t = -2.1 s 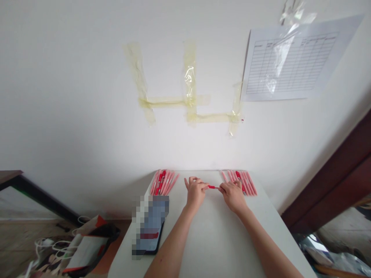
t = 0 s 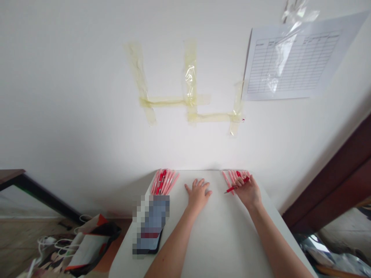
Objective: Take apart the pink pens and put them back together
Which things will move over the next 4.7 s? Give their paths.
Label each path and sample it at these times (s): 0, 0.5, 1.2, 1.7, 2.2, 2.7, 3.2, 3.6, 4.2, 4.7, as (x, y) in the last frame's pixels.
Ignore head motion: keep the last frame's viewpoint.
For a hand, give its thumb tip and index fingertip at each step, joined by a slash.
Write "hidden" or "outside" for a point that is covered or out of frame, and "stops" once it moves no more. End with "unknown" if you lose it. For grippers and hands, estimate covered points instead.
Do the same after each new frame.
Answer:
red-grip pen with red clip: (238, 185) (238, 185) (238, 185) (237, 185) (239, 177) (231, 182) (225, 183) (224, 181) hidden hidden
right hand: (249, 174)/(244, 181) (249, 176)/(247, 182) (248, 177)/(247, 182) (248, 175)/(244, 177) (242, 178)/(246, 170) (236, 177)/(241, 169) (225, 173)/(227, 164) (220, 175)/(217, 172) (226, 171)/(225, 172) (225, 173)/(223, 170)

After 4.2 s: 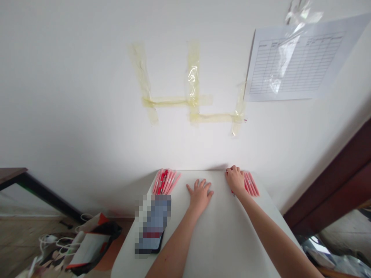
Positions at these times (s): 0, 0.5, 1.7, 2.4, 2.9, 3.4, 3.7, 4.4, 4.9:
pale pink pen: (175, 182) (175, 182) (182, 182) (215, 187) (215, 185) stops
left hand: (212, 192)/(212, 184) (211, 191)/(210, 184) (183, 183)/(185, 182) (211, 189)/(212, 187) (208, 185)/(209, 185) (207, 186)/(210, 186) (209, 186)/(211, 185) (207, 185)/(210, 186) (206, 185)/(209, 185)
right hand: (227, 172)/(226, 173) (226, 173)/(225, 170) (224, 187)/(220, 182) (221, 187)/(219, 186) (224, 186)/(222, 184) (226, 185)/(223, 182) stops

